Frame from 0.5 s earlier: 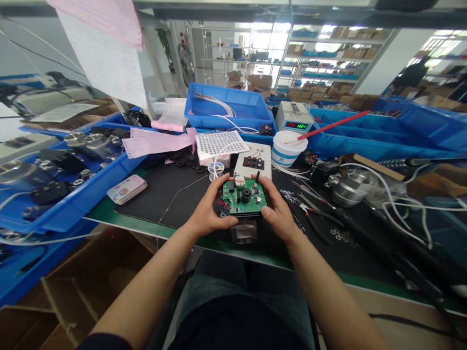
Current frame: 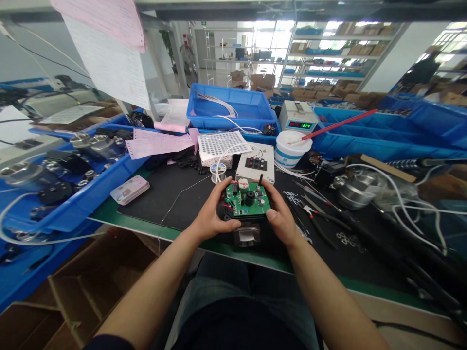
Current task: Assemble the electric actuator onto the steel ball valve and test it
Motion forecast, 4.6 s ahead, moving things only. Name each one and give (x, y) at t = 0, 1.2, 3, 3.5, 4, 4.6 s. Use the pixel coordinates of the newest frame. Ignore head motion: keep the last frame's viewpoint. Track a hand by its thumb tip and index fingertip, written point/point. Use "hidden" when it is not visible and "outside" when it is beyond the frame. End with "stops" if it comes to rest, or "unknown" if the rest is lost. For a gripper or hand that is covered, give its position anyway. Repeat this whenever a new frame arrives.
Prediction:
steel ball valve with black electric actuator: (247, 211) (235, 227) hidden (237, 211) stops
black electric screwdriver: (396, 259) (396, 259) (396, 259) (391, 252) (423, 270) (393, 254)
left hand: (240, 224)/(232, 178) (228, 215)/(217, 192) unknown
right hand: (267, 210)/(260, 180) (242, 214)/(249, 193) (367, 237)/(359, 231) (398, 241)/(401, 226) outside (416, 244)/(408, 234)

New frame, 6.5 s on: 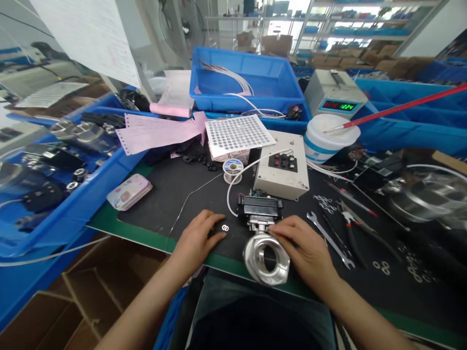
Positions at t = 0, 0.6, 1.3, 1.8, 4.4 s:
left hand: (223, 232)/(226, 219) (233, 226)/(235, 227) (248, 230)/(264, 230) (227, 228)/(226, 222) unknown
right hand: (275, 235)/(266, 230) (311, 231)/(305, 221) (408, 256)/(403, 248) (392, 262)/(384, 263) outside

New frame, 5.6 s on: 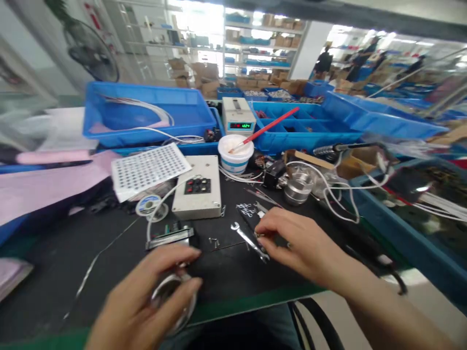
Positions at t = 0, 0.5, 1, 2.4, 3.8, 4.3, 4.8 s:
small metal screw: (258, 236) (159, 266) (153, 263) hidden hidden hidden (158, 285)
left hand: (194, 278)/(192, 251) (155, 281)/(157, 261) (149, 268)/(150, 258) (146, 286)/(166, 275) (122, 288)/(130, 276) (124, 288)/(132, 278) (155, 302)/(156, 282)
right hand: (264, 239)/(258, 238) (160, 281)/(156, 286) (159, 270)/(143, 263) (178, 270)/(179, 271) (198, 266)/(183, 264) (197, 268)/(179, 265) (157, 282)/(165, 270)

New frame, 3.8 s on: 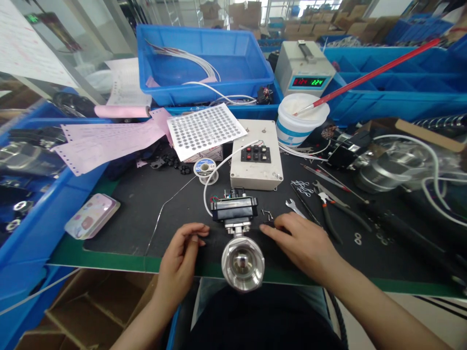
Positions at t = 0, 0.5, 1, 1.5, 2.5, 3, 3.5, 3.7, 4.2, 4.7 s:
small steel washer: hidden hidden (254, 252) (234, 251) hidden hidden hidden hidden hidden hidden
small metal screw: hidden hidden (257, 247) (236, 250) (224, 237) hidden hidden hidden hidden hidden
left hand: (199, 234)/(204, 226) (201, 234)/(205, 227) (256, 262)/(256, 243) (234, 257)/(235, 250) (218, 246)/(222, 239) (220, 238)/(218, 239) (221, 238)/(218, 239) (219, 240)/(217, 241) (221, 237)/(218, 236) (220, 238)/(215, 237)
right hand: (272, 234)/(254, 227) (272, 235)/(251, 228) (256, 243)/(262, 233) (261, 237)/(252, 225) (263, 219)/(256, 209) (228, 300)/(212, 243) (227, 296)/(215, 242) (223, 303)/(210, 248) (243, 293)/(225, 241) (243, 292)/(221, 242)

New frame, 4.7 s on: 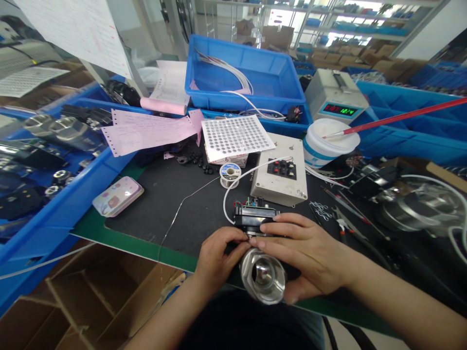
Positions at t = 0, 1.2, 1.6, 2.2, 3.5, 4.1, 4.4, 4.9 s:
black tweezers: hidden hidden hidden hidden (320, 225) (305, 248) (289, 251) (342, 216)
left hand: (248, 243)/(245, 242) (246, 253)/(254, 245) (247, 253)/(260, 243) (251, 243)/(253, 239) (253, 240)/(250, 233) (249, 241)/(248, 237) (250, 241)/(247, 237) (231, 232)/(235, 231)
right hand: (278, 301)/(257, 247) (279, 295)/(260, 244) (304, 270)/(282, 232) (302, 258)/(287, 234) (330, 231)/(333, 235) (276, 249)/(271, 247) (265, 248)/(257, 252) (333, 227)/(334, 227)

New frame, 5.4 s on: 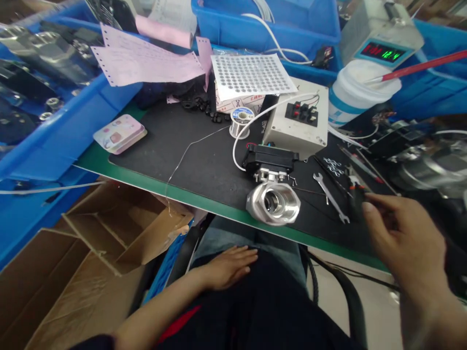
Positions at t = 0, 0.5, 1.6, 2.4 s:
small metal screw: hidden hidden (281, 208) (263, 172)
left hand: (254, 276)/(263, 262) (237, 284)/(247, 280) (287, 214)/(289, 189) (257, 177)/(266, 173)
right hand: (365, 207)/(361, 200) (328, 284)/(318, 275) (292, 208)/(284, 215) (312, 160)/(301, 161)

